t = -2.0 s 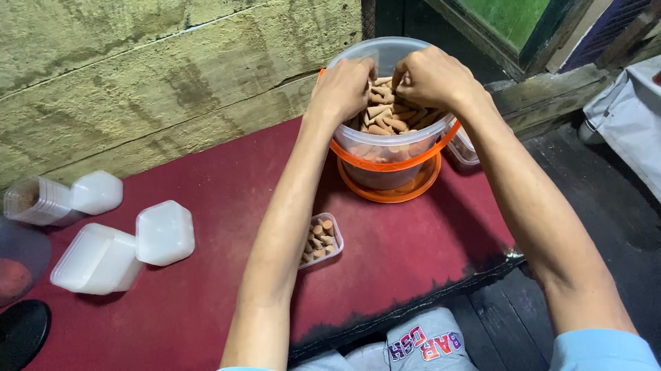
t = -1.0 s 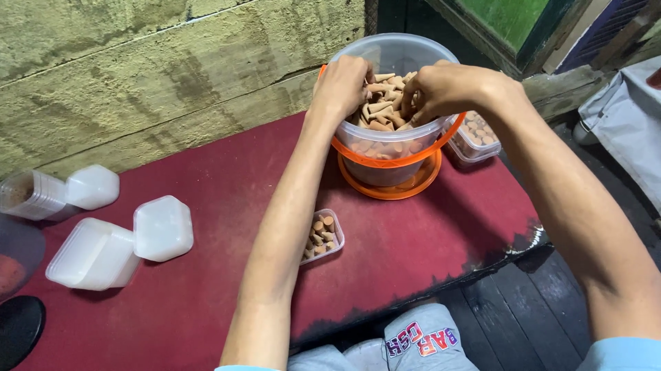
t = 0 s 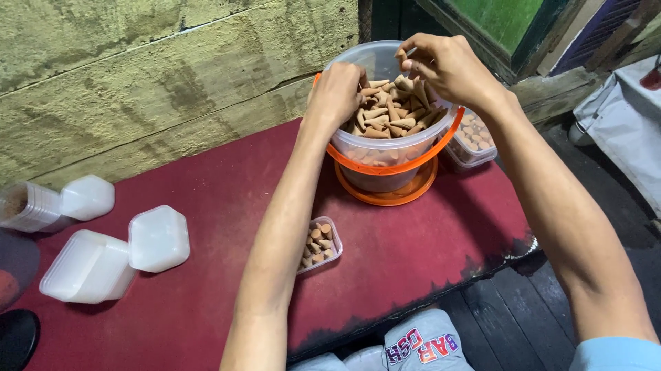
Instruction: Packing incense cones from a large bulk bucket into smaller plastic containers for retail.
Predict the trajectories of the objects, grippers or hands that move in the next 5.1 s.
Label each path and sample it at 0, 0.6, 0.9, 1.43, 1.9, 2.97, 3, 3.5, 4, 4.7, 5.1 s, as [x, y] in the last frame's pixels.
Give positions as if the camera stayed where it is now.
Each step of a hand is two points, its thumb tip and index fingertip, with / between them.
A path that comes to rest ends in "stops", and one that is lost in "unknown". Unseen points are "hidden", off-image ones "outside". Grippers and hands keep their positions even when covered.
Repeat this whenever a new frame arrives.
tan incense cone: [402, 56] [402, 70] [404, 69] [399, 82] [399, 81] [400, 82] [400, 81] [399, 78] [400, 76] [399, 75] [401, 70]
left hand: [345, 94]/[356, 93] [354, 98]/[366, 90] [344, 90]/[355, 71] [376, 104]/[353, 98] [358, 96]/[370, 92] [335, 129]/[343, 117] [334, 129]/[343, 118] [337, 127]/[341, 116] [353, 104]/[363, 96] [360, 109]/[359, 99] [349, 95]/[361, 90]
right hand: [408, 62]/[397, 54] [400, 78]/[399, 69] [405, 73]/[405, 71] [398, 82]/[396, 71] [397, 80]/[395, 69] [398, 80]/[396, 69] [398, 80]/[396, 70] [399, 77]/[397, 67] [397, 75]/[396, 64] [397, 77]/[395, 65] [398, 76]/[395, 58]

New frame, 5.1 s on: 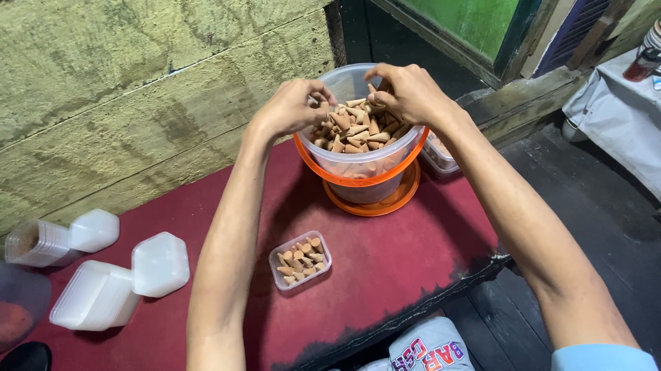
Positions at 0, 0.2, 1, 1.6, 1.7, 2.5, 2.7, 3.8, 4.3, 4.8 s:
tan incense cone: [372, 90] [371, 91] [370, 95] [365, 92] [363, 95] [318, 243] [313, 248] hidden hidden hidden
tan incense cone: [313, 101] [317, 96] [337, 113] [334, 115] [332, 117] [288, 259] [278, 261] hidden hidden hidden
left hand: [325, 116]/[335, 111] [329, 110]/[326, 89] [335, 123]/[341, 110] [338, 133]/[339, 106] [339, 136]/[338, 107] [285, 261]/[292, 247] [280, 270]/[285, 252] [286, 278]/[282, 272] [271, 278]/[275, 271] [277, 286]/[284, 268]
right hand: [369, 95]/[365, 79] [367, 101]/[369, 89] [369, 104]/[368, 95] [364, 102]/[360, 89] [361, 107]/[361, 91] [319, 252]/[312, 237] [314, 253]/[306, 241] [307, 268]/[307, 260] [309, 263]/[311, 260] [320, 251]/[313, 247]

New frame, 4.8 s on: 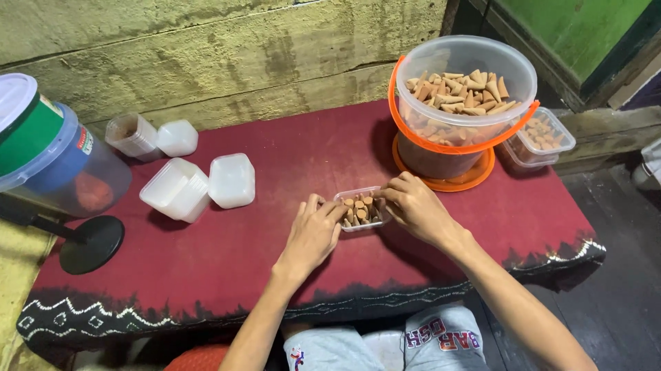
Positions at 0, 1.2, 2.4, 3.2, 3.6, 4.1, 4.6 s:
right hand: [385, 205]/[380, 199] [372, 224]/[362, 215] [371, 221]/[363, 214] stops

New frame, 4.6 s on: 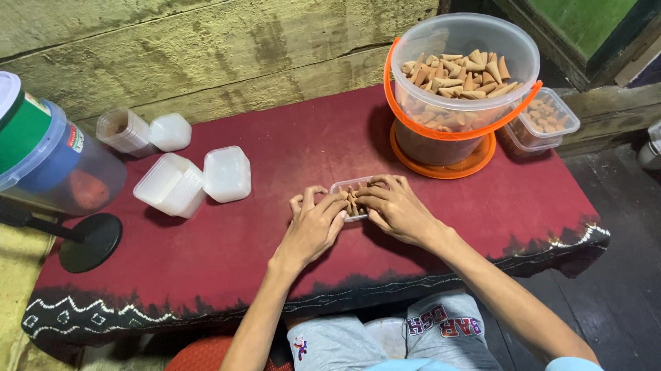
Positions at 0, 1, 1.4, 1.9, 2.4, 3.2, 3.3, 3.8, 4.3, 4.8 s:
left hand: [343, 214]/[348, 206] [380, 110]/[393, 103] [441, 61]/[449, 58] [436, 80]/[439, 71] [439, 99]/[447, 81] [442, 78]/[447, 66] [447, 86]/[451, 68] [442, 108]/[448, 97] [434, 88]/[451, 75] [438, 85]/[448, 61]
right hand: [369, 209]/[360, 204] [480, 76]/[470, 62] [475, 71]/[469, 63] [470, 78]/[466, 65] [470, 101]/[462, 88] [489, 72]/[485, 59] [477, 103]/[474, 83] [470, 99]/[468, 94] [485, 72]/[491, 72] [508, 58]/[478, 42]

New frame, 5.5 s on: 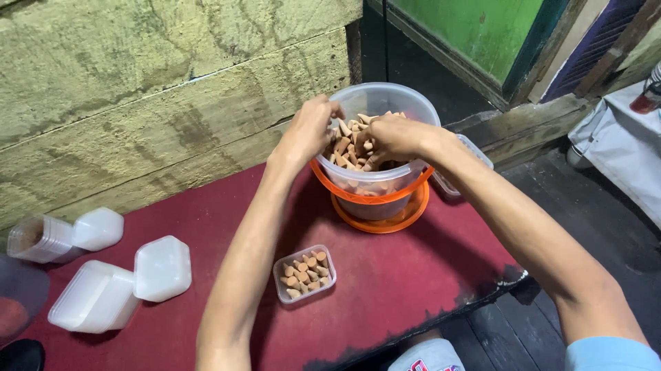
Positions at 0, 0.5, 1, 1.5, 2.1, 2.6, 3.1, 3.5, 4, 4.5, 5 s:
small bunch of tan incense cones: hidden hidden hidden [370, 109] [375, 116] [373, 120] [372, 124] [371, 118] [370, 116] [369, 116] [370, 111]
left hand: [334, 134]/[338, 123] [349, 139]/[345, 132] [330, 132]/[330, 127] [342, 141]/[335, 135] [335, 135]/[333, 131] [331, 127]/[327, 118] [340, 141]/[336, 134] [357, 150]/[346, 146] [346, 173]/[350, 161] [344, 171]/[351, 156] [365, 179]/[366, 166]
right hand: [365, 170]/[363, 157] [383, 124]/[382, 124] [354, 142]/[357, 129] [371, 120]/[356, 101] [372, 129]/[378, 119] [353, 153]/[361, 146] [367, 136]/[373, 131] [373, 113]/[370, 121] [370, 117]/[369, 114] [370, 115]/[370, 115] [373, 110]/[372, 108]

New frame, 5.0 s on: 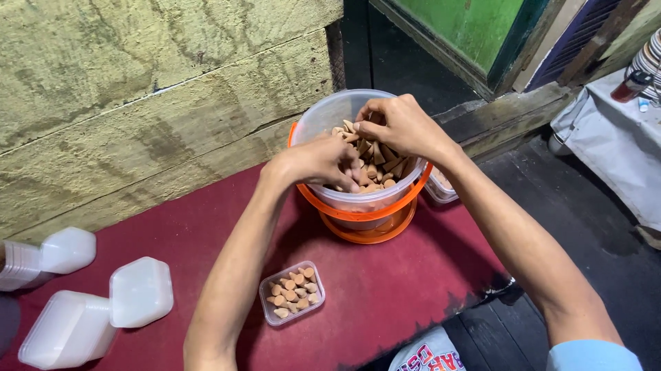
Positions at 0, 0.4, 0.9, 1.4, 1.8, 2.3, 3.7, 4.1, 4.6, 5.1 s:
small bunch of tan incense cones: [356, 126] [360, 120] [360, 122] [359, 121] [358, 134] [361, 127] [375, 105] [374, 109] stops
left hand: [353, 197]/[354, 182] [364, 192]/[364, 179] [357, 191]/[360, 182] [338, 181]/[347, 162] [332, 180]/[346, 160] [337, 175]/[340, 166] [340, 163]/[348, 165] [341, 189]/[349, 186] [347, 170]/[347, 168] [349, 185]/[343, 166]
right hand: [359, 125]/[358, 122] [361, 121]/[361, 118] [361, 121]/[360, 119] [361, 121]/[361, 118] [360, 136]/[364, 134] [361, 132]/[356, 119] [374, 105]/[375, 108] [372, 109]/[371, 113] stops

